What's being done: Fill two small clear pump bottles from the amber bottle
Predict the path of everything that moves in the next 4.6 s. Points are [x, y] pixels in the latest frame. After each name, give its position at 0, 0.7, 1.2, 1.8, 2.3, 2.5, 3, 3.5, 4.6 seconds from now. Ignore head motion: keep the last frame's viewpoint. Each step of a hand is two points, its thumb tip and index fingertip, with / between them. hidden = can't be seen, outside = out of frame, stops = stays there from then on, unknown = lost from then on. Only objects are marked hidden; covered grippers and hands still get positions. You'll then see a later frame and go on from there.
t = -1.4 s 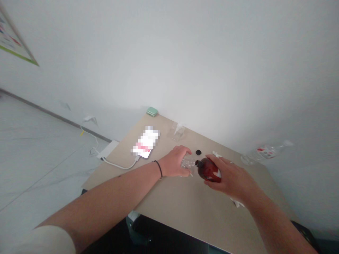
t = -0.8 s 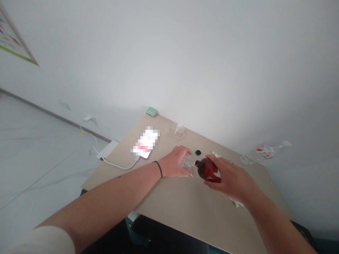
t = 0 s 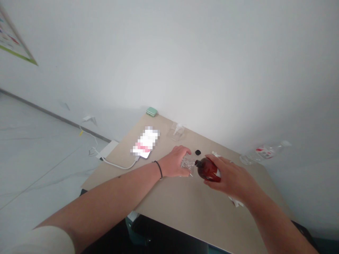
amber bottle: [209, 170] [208, 168] [208, 169] [208, 169] [208, 169] [208, 169] [208, 169] [209, 169] [214, 137]
right hand: [207, 178]/[205, 157] [206, 178]/[204, 155] [207, 178]/[204, 157] [207, 178]/[204, 156] [207, 178]/[204, 156] [208, 177]/[204, 156] [207, 178]/[204, 155] [206, 178]/[204, 156] [210, 134]/[224, 131]

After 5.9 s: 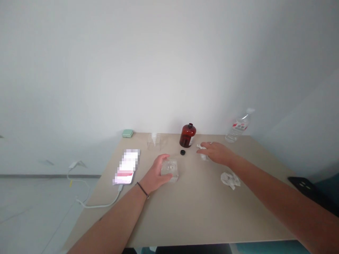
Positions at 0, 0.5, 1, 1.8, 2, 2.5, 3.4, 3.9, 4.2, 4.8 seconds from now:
white pump head: [204, 156] [204, 156] [204, 156] [204, 156] [204, 156] [203, 156] [203, 156] [180, 149] [176, 153] [169, 162]
crumpled white tissue: [230, 181] [230, 181] [224, 180] [173, 177] [172, 178] [174, 163] [213, 165] stops
right hand: [209, 151]/[198, 153] [207, 150]/[198, 151] [220, 181]/[216, 179] [168, 165]/[166, 168] [168, 168]/[167, 171] [170, 163]/[167, 164] [208, 154]/[201, 157] [179, 152]/[179, 147] unknown

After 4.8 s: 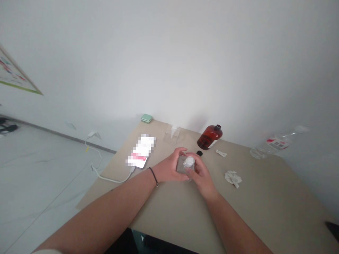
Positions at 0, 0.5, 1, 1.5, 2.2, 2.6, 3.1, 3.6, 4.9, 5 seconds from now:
crumpled white tissue: [233, 179] [233, 179] [233, 179] [233, 179] [233, 179] [233, 179] [233, 179] [233, 179] [197, 162] [197, 161]
left hand: [189, 180]/[187, 150] [189, 180]/[187, 148] [188, 180]/[187, 149] [188, 180]/[186, 149] [188, 181]/[187, 149] [188, 181]/[188, 150] [188, 181]/[187, 148] [190, 178]/[183, 147] [187, 179]/[184, 157] [187, 179]/[185, 157]
right hand: [187, 166]/[186, 157] [200, 156]/[191, 156] [202, 155]/[190, 160] [203, 155]/[194, 164] [187, 165]/[186, 162] [185, 164]/[190, 163] [189, 167]/[182, 160] [185, 162]/[184, 161] [191, 175]/[189, 161] [189, 174]/[188, 159]

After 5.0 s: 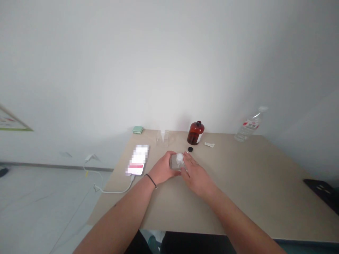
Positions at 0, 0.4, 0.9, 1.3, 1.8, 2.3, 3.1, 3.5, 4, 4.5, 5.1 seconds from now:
clear square bottle: [177, 164] [177, 162] [179, 164] [177, 164] [178, 165] [177, 166] [179, 164] [180, 162] [180, 161] [176, 155] [180, 158]
white pump head: [180, 158] [180, 158] [180, 156] [179, 156] [180, 160] [180, 159] [182, 158] [182, 156] [179, 154] [171, 147] [181, 149]
crumpled white tissue: [186, 155] [183, 172] hidden hidden hidden hidden hidden hidden [187, 168] [189, 160] [191, 152]
left hand: [182, 173]/[177, 155] [179, 171]/[173, 149] [182, 173]/[178, 154] [180, 172]/[178, 155] [182, 175]/[175, 158] [179, 175]/[175, 152] [181, 174]/[178, 157] [184, 170]/[176, 156] [183, 168]/[175, 154] [180, 161]/[167, 150] [181, 161]/[171, 143]
right hand: [182, 168]/[180, 156] [183, 168]/[179, 156] [179, 172]/[181, 155] [178, 167]/[176, 155] [179, 173]/[180, 157] [179, 171]/[178, 157] [179, 169]/[176, 153] [189, 154]/[179, 148] [196, 154]/[181, 147] unknown

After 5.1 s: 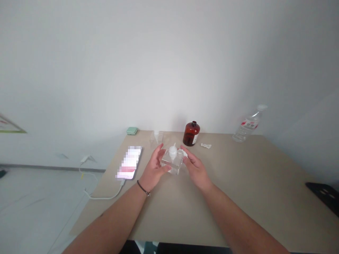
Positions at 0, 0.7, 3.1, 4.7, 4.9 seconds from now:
clear square bottle: [172, 161] [169, 160] hidden [169, 161] [175, 167]
white pump head: [173, 151] [168, 148] hidden [169, 150] [175, 158]
crumpled white tissue: [183, 155] [180, 160] [180, 159] [182, 161] [183, 166]
left hand: [172, 165]/[164, 145] [174, 165]/[164, 152] unknown
right hand: [184, 155]/[179, 146] [182, 156]/[177, 150] [190, 157]/[177, 149] [192, 159]/[178, 149] [191, 156]/[175, 150]

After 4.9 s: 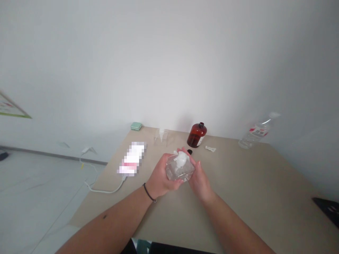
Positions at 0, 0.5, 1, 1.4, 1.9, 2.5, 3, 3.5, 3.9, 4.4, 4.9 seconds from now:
clear square bottle: [180, 169] [173, 161] [180, 159] [176, 157] [178, 159] [175, 161] [174, 166] [180, 141] [173, 141] [172, 141] [171, 141]
white pump head: [181, 159] [173, 151] [179, 155] [176, 151] [177, 153] [176, 152] [181, 157] [181, 134] [175, 134] stops
crumpled white tissue: [189, 168] [184, 163] [186, 164] [180, 161] [190, 162] [210, 166] stops
left hand: [184, 180]/[178, 159] [177, 170]/[167, 151] [185, 174]/[172, 151] [182, 170]/[168, 148] [182, 170]/[171, 150] [176, 170]/[170, 154] [183, 177]/[172, 157] [171, 158]/[165, 148] [174, 158]/[171, 150] [173, 157]/[170, 150] [169, 152]/[164, 144]
right hand: [198, 159]/[181, 150] [198, 154]/[178, 152] [193, 154]/[177, 152] [190, 155]/[171, 155] [204, 152]/[187, 149] [209, 158]/[208, 156] [178, 161]/[175, 155] [182, 136]/[177, 135] [177, 135]/[174, 134] stops

